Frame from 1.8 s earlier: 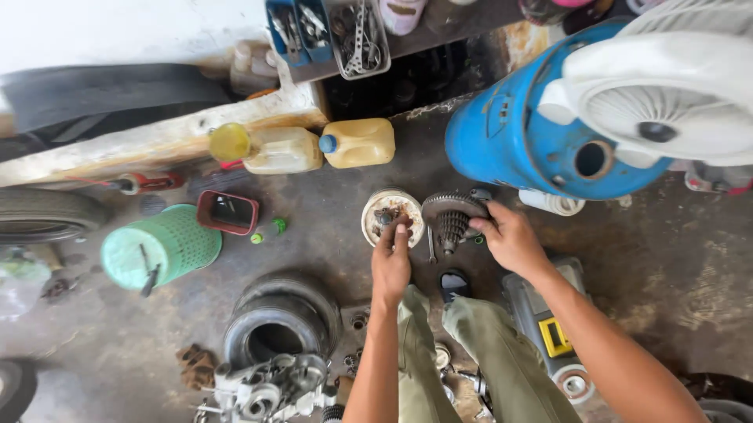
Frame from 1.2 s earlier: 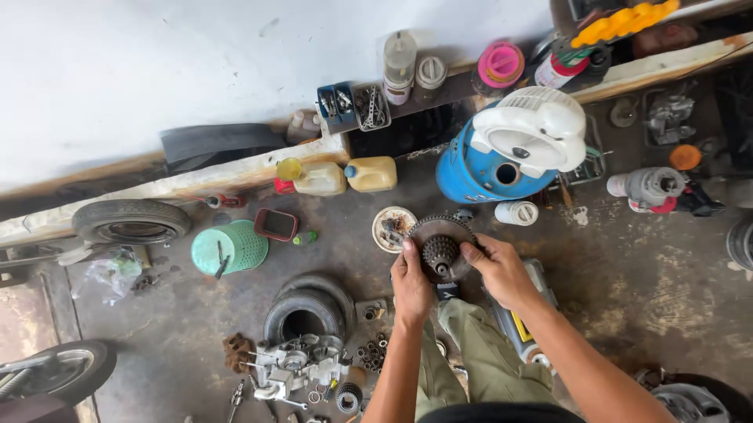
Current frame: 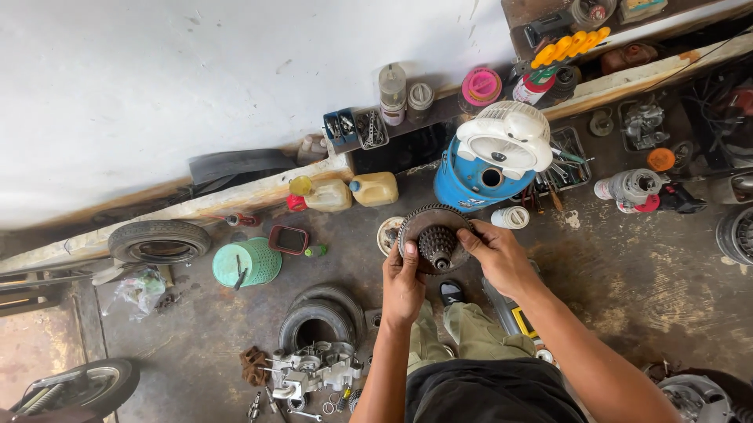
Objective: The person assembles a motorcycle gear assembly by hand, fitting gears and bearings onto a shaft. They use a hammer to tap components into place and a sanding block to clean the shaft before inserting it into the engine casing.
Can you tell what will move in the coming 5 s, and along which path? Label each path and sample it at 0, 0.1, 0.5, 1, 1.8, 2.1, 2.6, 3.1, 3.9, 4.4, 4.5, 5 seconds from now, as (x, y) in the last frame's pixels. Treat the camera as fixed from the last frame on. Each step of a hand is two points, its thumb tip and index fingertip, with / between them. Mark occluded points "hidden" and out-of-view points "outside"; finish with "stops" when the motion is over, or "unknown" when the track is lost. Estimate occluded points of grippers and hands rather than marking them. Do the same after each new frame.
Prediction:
rusty brown cluster gear: (435, 239) (435, 238) (435, 240) (424, 246) (399, 264) (383, 278) (340, 356) outside outside outside outside (333, 381)
steel shaft with bearing: (442, 264) (441, 268) (435, 277) (429, 233) (396, 256) (376, 273) (332, 354) outside outside outside outside (337, 375)
left hand: (411, 234)/(426, 223) (410, 233)/(425, 223) (410, 233)/(420, 221) (394, 245)/(417, 225) (369, 286)/(374, 241) (367, 294)/(364, 275) (328, 377)/(332, 356) outside/(273, 417) outside/(229, 420) outside outside/(285, 421) (331, 352)/(346, 359)
right hand: (453, 224)/(445, 239) (455, 227)/(450, 242) (458, 236)/(451, 241) (447, 252)/(437, 241) (416, 269)/(407, 259) (395, 279)/(353, 267) (355, 354)/(311, 358) outside outside outside outside (343, 379)/(336, 376)

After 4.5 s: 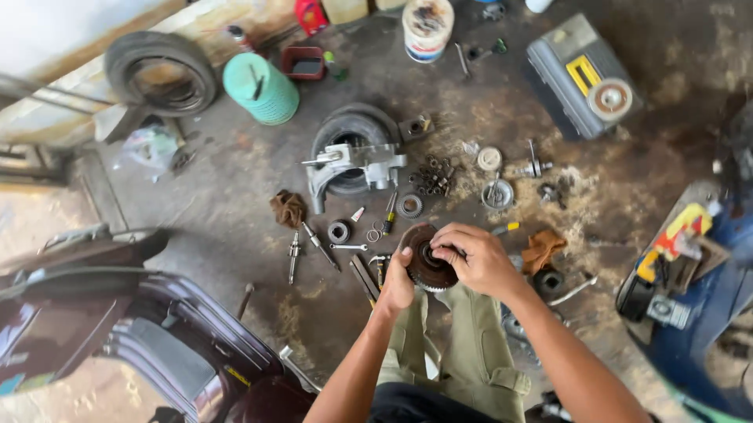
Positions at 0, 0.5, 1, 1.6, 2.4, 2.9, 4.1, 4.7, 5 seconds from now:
rusty brown cluster gear: (429, 257) (424, 223) (431, 223) (442, 244) (457, 277) (474, 301) (455, 296) (439, 289) (436, 285)
steel shaft with bearing: (433, 253) (427, 218) (433, 222) (446, 243) (461, 275) (478, 299) (461, 290) (450, 284) (442, 282)
left hand: (416, 242)/(428, 223) (413, 202)/(426, 210) (425, 203)/(442, 210) (442, 217)/(452, 222) (461, 260)/(465, 254) (481, 286)/(483, 275) (458, 282)/(463, 276) (438, 279)/(436, 261) (433, 276)/(442, 261)
right hand: (433, 250)/(437, 251) (441, 213)/(432, 212) (441, 225)/(438, 221) (451, 252)/(448, 244) (463, 273)/(471, 280) (481, 300)/(486, 307) (467, 287)/(467, 296) (456, 281)/(452, 289) (454, 276)/(447, 285)

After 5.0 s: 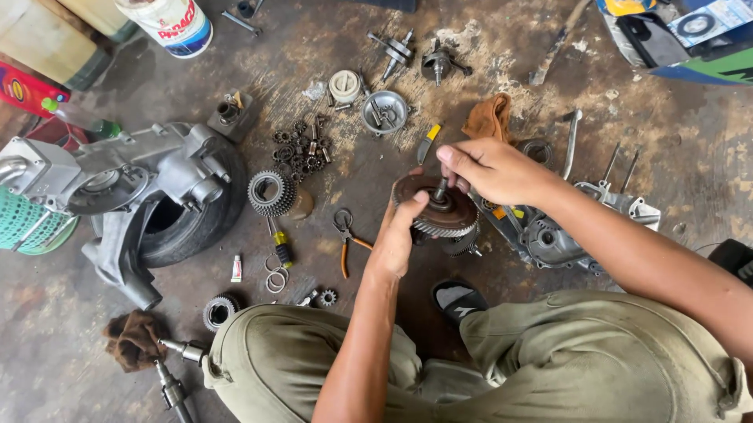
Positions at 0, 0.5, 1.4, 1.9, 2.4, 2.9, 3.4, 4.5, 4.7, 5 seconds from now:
rusty brown cluster gear: (435, 207) (372, 211) (413, 212) (412, 210) (413, 222) (137, 253) (253, 351) (263, 292) stops
steel shaft with bearing: (440, 193) (373, 200) (389, 225) (397, 238) (406, 248) (198, 275) (264, 340) (274, 276) stops
claw hammer with yellow-black handle: (308, 298) (308, 298) (308, 298) (308, 298) (308, 298) (308, 298) (301, 294) (253, 279) (254, 272) (258, 272)
left hand: (419, 194)/(416, 173) (366, 205)/(353, 172) (358, 197)/(397, 189) (353, 201)/(386, 179) (396, 203)/(398, 208) (61, 291)/(89, 256) (228, 361)/(233, 355) (245, 297)/(244, 291) stops
right hand: (448, 151)/(452, 186) (435, 157)/(431, 171) (429, 191)/(421, 195) (419, 195)/(413, 193) (403, 195)/(396, 196) (189, 223)/(150, 203) (307, 322)/(306, 298) (276, 288)/(261, 274) (284, 280)/(266, 264) (285, 280)/(272, 263)

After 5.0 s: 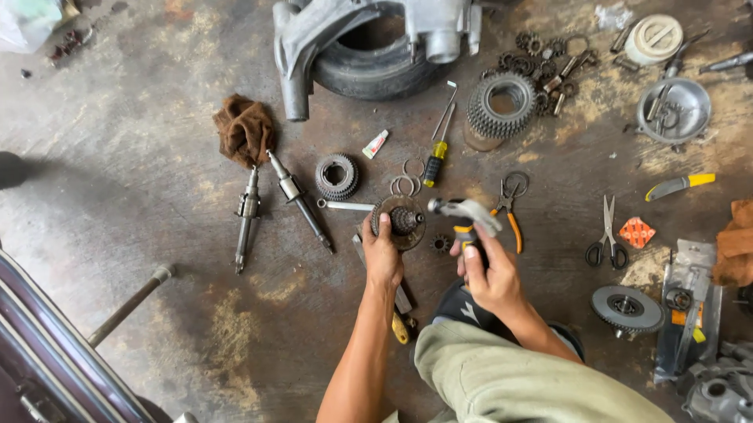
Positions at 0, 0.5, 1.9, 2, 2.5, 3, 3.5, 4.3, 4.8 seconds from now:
rusty brown cluster gear: (399, 222) (401, 224) (523, 235) (526, 237) (541, 236) (565, 264) (540, 245) (521, 249) (491, 248)
steel shaft with bearing: (419, 217) (417, 222) hidden hidden (552, 207) (574, 221) (569, 218) (559, 231) (531, 232)
claw hammer with yellow-black handle: (465, 224) (484, 209) hidden hidden hidden (476, 206) stops
left hand: (380, 214)/(377, 207) (381, 216)/(381, 210) (522, 211)/(538, 198) (523, 211)/(538, 200) (538, 215)/(539, 210) (569, 247)/(575, 240) (525, 222)/(526, 191) (513, 256)/(504, 203) (508, 266)/(482, 216)
right hand: (472, 250)/(471, 222) (483, 229)/(484, 206) (544, 217)/(533, 193) (548, 219)/(536, 193) (565, 226)/(551, 186) (585, 241)/(590, 195) (569, 234)/(585, 193) (553, 241)/(582, 205) (525, 241)/(550, 207)

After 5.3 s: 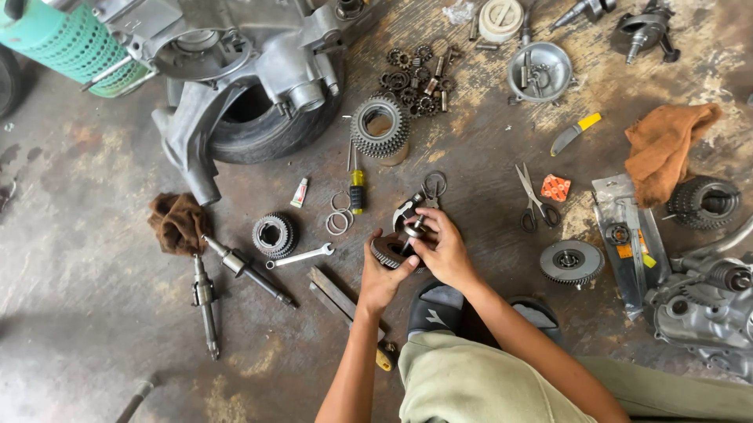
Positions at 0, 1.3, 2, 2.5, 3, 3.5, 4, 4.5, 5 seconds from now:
rusty brown cluster gear: (391, 251) (376, 235) (378, 236) (378, 241) (359, 239) stops
steel shaft with bearing: (413, 231) (422, 212) (417, 214) (418, 217) (424, 212) (432, 210) (462, 213) (523, 242) (517, 224)
shiny grey cluster gear: (569, 262) (569, 262) (569, 262) (569, 262) (569, 262) (569, 262) (569, 262) (563, 259) (552, 228)
left hand: (420, 261)/(381, 231) (391, 232)/(352, 220) (363, 224)/(349, 221) (354, 229)/(356, 225) (391, 220)/(394, 208) (426, 220)/(427, 197) (463, 212)/(456, 183) (525, 244)/(525, 217) (514, 226)/(519, 196)
right hand: (413, 243)/(417, 210) (424, 215)/(441, 188) (416, 223)/(428, 192) (420, 225)/(424, 190) (426, 223)/(431, 186) (434, 220)/(435, 192) (477, 213)/(464, 197) (578, 286)/(552, 249) (563, 232)/(554, 227)

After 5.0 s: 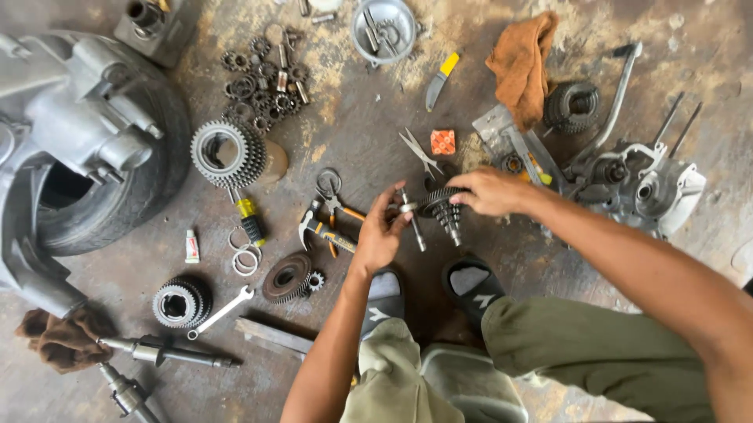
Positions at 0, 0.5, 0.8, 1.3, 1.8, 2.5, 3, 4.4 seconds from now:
steel shaft with bearing: (411, 213) (384, 204) (385, 204) (381, 192) (367, 191) (375, 191) (384, 195) (393, 159)
shiny grey cluster gear: (445, 203) (415, 185) (419, 183) (425, 172) (401, 184) (402, 189) (403, 179) (403, 179)
left hand: (408, 216)/(402, 183) (383, 207)/(370, 169) (385, 205)/(373, 165) (378, 197)/(368, 157) (367, 194)/(356, 160) (388, 207)/(369, 168) (398, 211)/(373, 167) (415, 172)/(400, 144)
right hand: (458, 201)/(451, 195) (440, 176)/(424, 166) (440, 178)/(427, 161) (440, 170)/(431, 154) (407, 178)/(400, 167) (414, 192)/(406, 183) (397, 221)/(387, 184) (460, 211)/(453, 202)

